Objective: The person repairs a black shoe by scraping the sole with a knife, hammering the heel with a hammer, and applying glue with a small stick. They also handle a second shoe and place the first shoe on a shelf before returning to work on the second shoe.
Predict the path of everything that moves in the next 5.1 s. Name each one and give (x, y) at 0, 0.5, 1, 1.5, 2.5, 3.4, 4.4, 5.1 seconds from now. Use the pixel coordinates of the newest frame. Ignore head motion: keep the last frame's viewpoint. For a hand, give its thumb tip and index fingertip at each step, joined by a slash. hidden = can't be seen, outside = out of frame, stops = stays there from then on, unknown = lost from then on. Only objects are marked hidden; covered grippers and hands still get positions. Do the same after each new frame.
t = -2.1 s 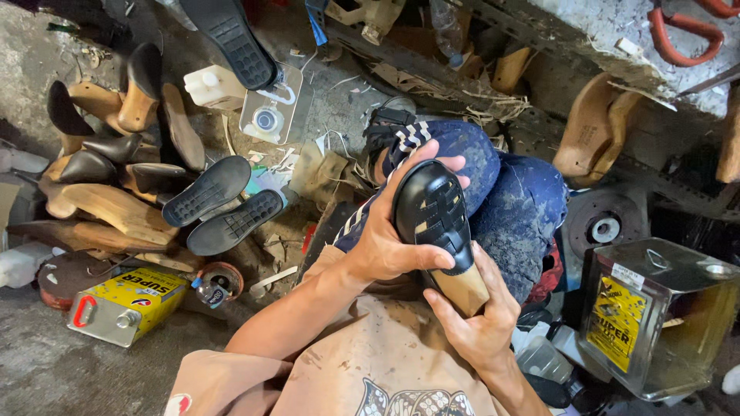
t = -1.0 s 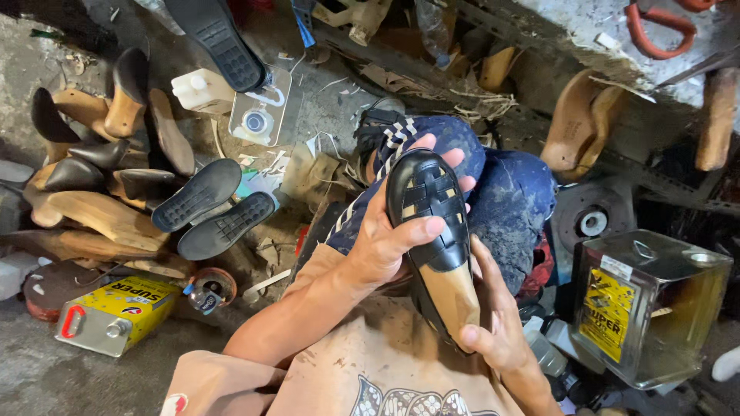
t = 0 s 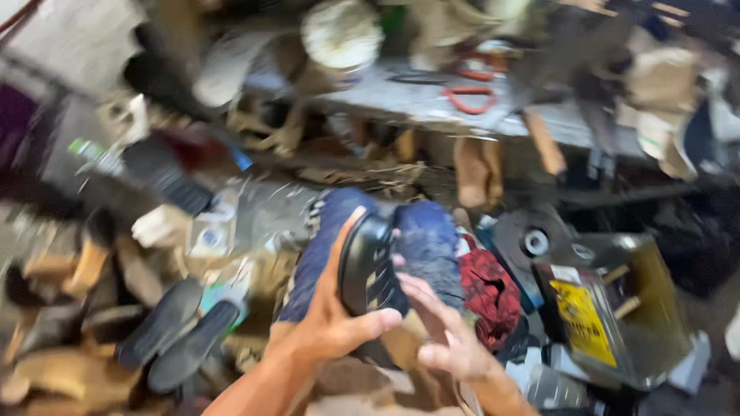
black shoe on wooden last: (373, 283) (368, 251) (378, 244) (377, 248) (375, 255) (374, 249) (385, 250) (386, 248)
wooden-handled hammer: (539, 133) (539, 133) (539, 133) (539, 133) (539, 133) (539, 133) hidden (513, 276)
left hand: (397, 315)/(365, 219) (391, 243)/(436, 230) (399, 239)/(435, 219) (401, 236)/(424, 215) (407, 242)/(429, 218) (414, 241)/(430, 215) stops
right hand: (430, 354)/(408, 275) (562, 140)/(560, 135) (562, 105)/(562, 107) (481, 216)/(479, 214) (437, 240)/(440, 236) (431, 239)/(434, 240) unknown

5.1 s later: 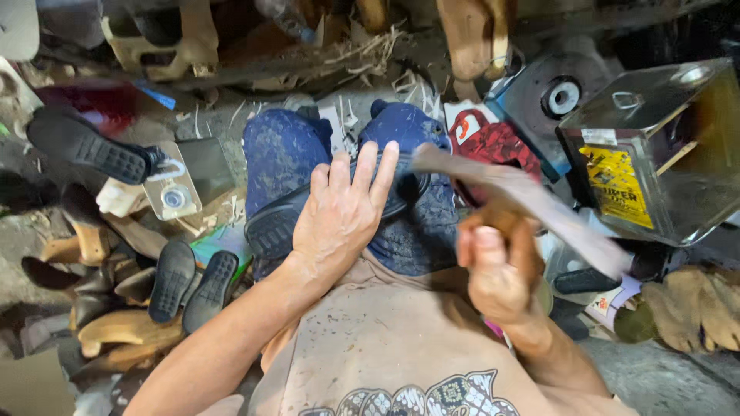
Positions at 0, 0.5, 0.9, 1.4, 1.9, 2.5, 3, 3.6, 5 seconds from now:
black shoe on wooden last: (335, 206) (332, 205) (329, 209) (316, 179) (347, 215) (339, 185) (317, 183) (328, 242) (321, 335)
wooden-handled hammer: (509, 216) (503, 228) (463, 211) outside outside stops
left hand: (368, 181)/(394, 147) (367, 180)/(391, 145) (368, 180)/(391, 145) (357, 211)/(304, 124) (270, 169)/(311, 155) (332, 236)/(379, 256) (321, 199)/(290, 152) (360, 296)/(288, 189) (349, 375)/(301, 288)
right hand: (482, 231)/(464, 243) (467, 238)/(451, 251) (450, 227)/(456, 236) outside (430, 170)/(453, 103) (339, 219)/(348, 129) (340, 180)/(333, 135) (389, 225)/(369, 127) (449, 194)/(448, 132)

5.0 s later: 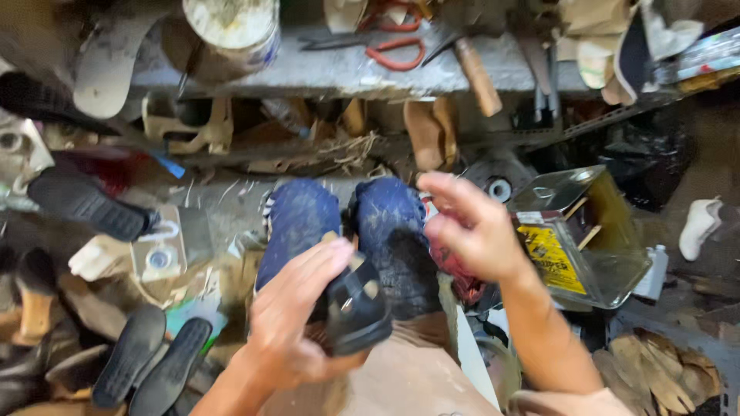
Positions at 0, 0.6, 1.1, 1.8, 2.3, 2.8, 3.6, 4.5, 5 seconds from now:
black shoe on wooden last: (353, 298) (300, 281) (312, 288) (301, 313) (320, 314) (317, 321) (299, 329) (259, 318) (253, 320)
wooden-handled hammer: (472, 65) (477, 68) (488, 76) (504, 87) (504, 87) (504, 87) (504, 87) hidden hidden
thin wooden glue stick: (466, 30) (466, 30) (457, 42) hidden hidden outside outside (269, 354) (271, 341)
left hand: (371, 336)/(343, 258) (331, 302)/(274, 245) (341, 316)/(290, 251) (336, 330)/(276, 271) (357, 341)/(304, 277) (345, 356)/(311, 283) (326, 371)/(298, 294) (272, 372)/(202, 323) (255, 389)/(181, 349)
right hand: (428, 224)/(425, 183) (475, 83)/(481, 72) (465, 31)/(475, 41) (450, 99)/(440, 84) unknown

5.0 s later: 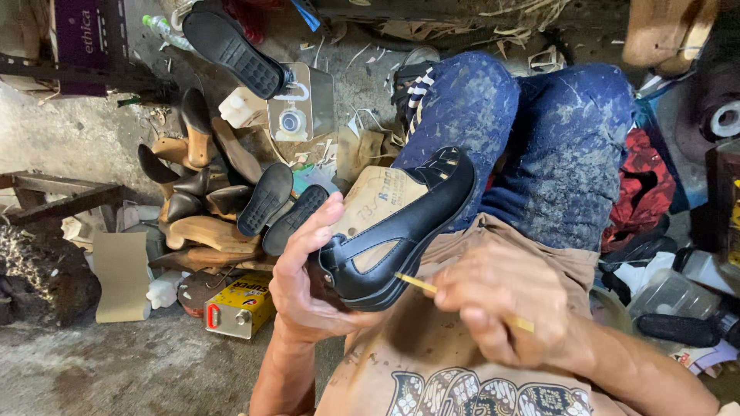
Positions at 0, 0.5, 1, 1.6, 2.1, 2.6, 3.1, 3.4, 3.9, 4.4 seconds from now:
black shoe on wooden last: (397, 225) (384, 224) (378, 221) (481, 180) (495, 175) stops
thin wooden glue stick: (465, 302) (458, 265) (495, 206) (588, 151) (599, 201) (546, 228) (595, 226) (624, 217) (636, 214) (679, 195)
left hand: (386, 293)/(325, 236) (374, 287)/(310, 236) (348, 275)/(317, 238) (434, 220)/(446, 185) (455, 222)/(517, 206) (463, 227)/(516, 207) (450, 223)/(514, 208) (449, 221)/(512, 207) (439, 216)/(510, 208) (457, 216)/(503, 210)
right hand: (473, 314)/(442, 297) (465, 269)/(445, 263) (490, 231)/(468, 207) (549, 193)/(557, 158) (604, 221)/(587, 179) (549, 234)/(530, 228) (600, 229)/(578, 222) (634, 220)/(605, 216) (645, 218)/(610, 218) (701, 192)/(655, 192)

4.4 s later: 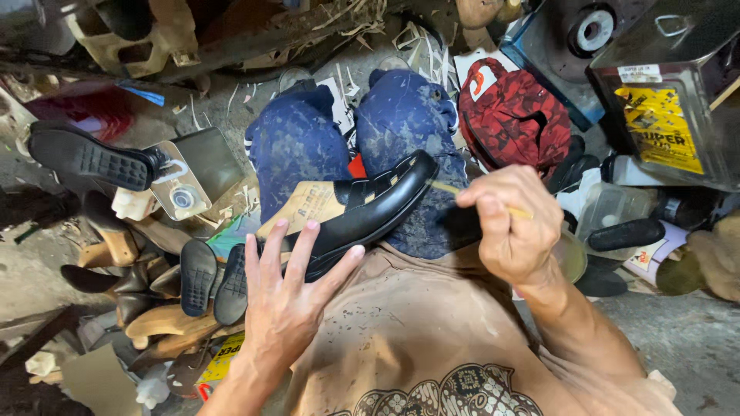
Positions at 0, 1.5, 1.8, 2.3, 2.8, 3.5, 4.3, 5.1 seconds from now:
black shoe on wooden last: (347, 214) (357, 280) (363, 279) (360, 298) (350, 288) (326, 287) (283, 327) (263, 311)
thin wooden glue stick: (480, 199) (442, 262) (447, 258) (584, 288) (449, 410) outside outside (350, 389)
left hand: (321, 271)/(358, 251) (395, 358)/(363, 294) (399, 354)/(371, 299) (424, 337)/(345, 286) (434, 344)/(389, 285) (408, 334)/(335, 286) (331, 372)/(209, 363) (272, 384)/(136, 375)
right hand: (489, 197)/(466, 197) (417, 324)/(414, 276) (416, 317)/(422, 271) (573, 326)/(577, 253) outside/(430, 384) outside/(419, 391) outside/(370, 415) (352, 411)/(333, 381)

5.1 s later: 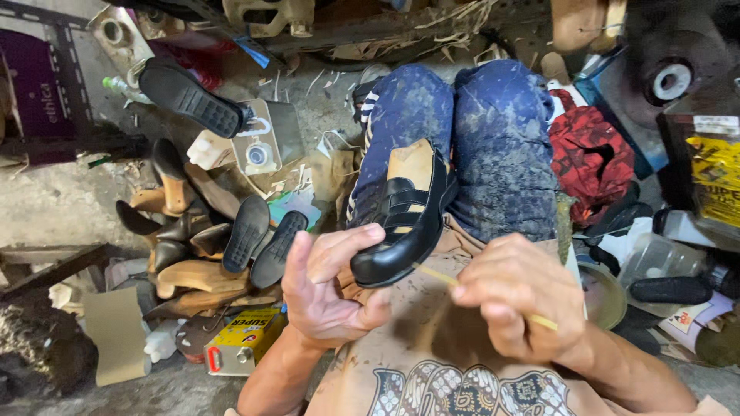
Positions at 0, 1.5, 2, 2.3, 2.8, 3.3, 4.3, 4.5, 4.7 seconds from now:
black shoe on wooden last: (405, 217) (375, 208) (373, 210) (372, 210) (370, 213) (366, 221) (361, 222) (360, 221) (368, 206)
thin wooden glue stick: (486, 296) (419, 252) (441, 223) (442, 222) (446, 223) (466, 214) (487, 179) (479, 175) (534, 137)
left hand: (386, 294)/(297, 239) (318, 283)/(245, 242) (317, 282)/(246, 242) (314, 281)/(246, 242) (310, 286)/(245, 248) (297, 291)/(244, 258) (295, 288)/(239, 254) (294, 286)/(239, 250) (297, 275)/(239, 233)
right hand: (495, 308)/(459, 293) (419, 253)/(401, 252) (438, 224)/(423, 223) (439, 221)/(426, 220) (442, 221)/(427, 223) (468, 209)/(453, 215) (500, 168)/(470, 186) (486, 163)/(459, 181) (549, 128)/(512, 138)

